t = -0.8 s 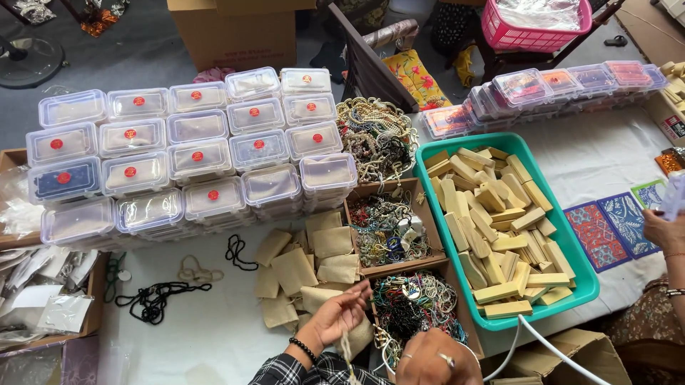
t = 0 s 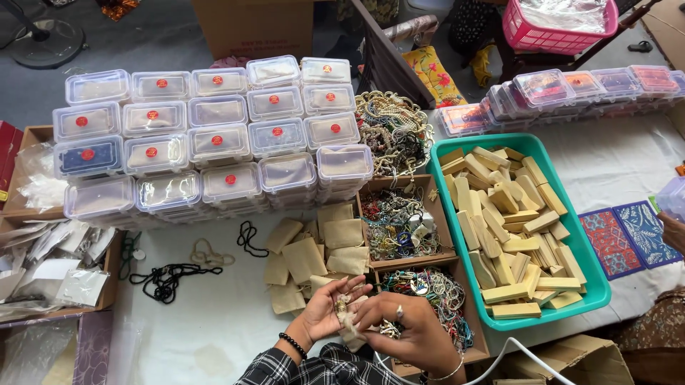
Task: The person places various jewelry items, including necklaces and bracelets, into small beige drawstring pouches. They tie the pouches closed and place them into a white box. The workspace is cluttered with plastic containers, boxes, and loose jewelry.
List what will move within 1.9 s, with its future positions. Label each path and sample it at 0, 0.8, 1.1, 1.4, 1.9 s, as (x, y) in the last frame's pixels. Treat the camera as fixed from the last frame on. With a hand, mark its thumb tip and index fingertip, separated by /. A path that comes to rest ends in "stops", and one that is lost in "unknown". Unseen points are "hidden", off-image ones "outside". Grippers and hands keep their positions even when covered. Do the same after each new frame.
cream and gold beaded necklace: (346, 313) (207, 348) (142, 330) stops
small greenish-silver beaded jewelry piece: hidden hidden hidden (381, 238) (331, 295)
left hand: (342, 280)/(365, 278) (198, 335)/(205, 325) (121, 349)/(135, 339) (232, 307)/(242, 297) (330, 276)/(337, 278)
right hand: (364, 336)/(366, 327) (391, 271)/(395, 268) (378, 242)/(376, 241) (392, 241)/(391, 234) (385, 240)/(386, 238)

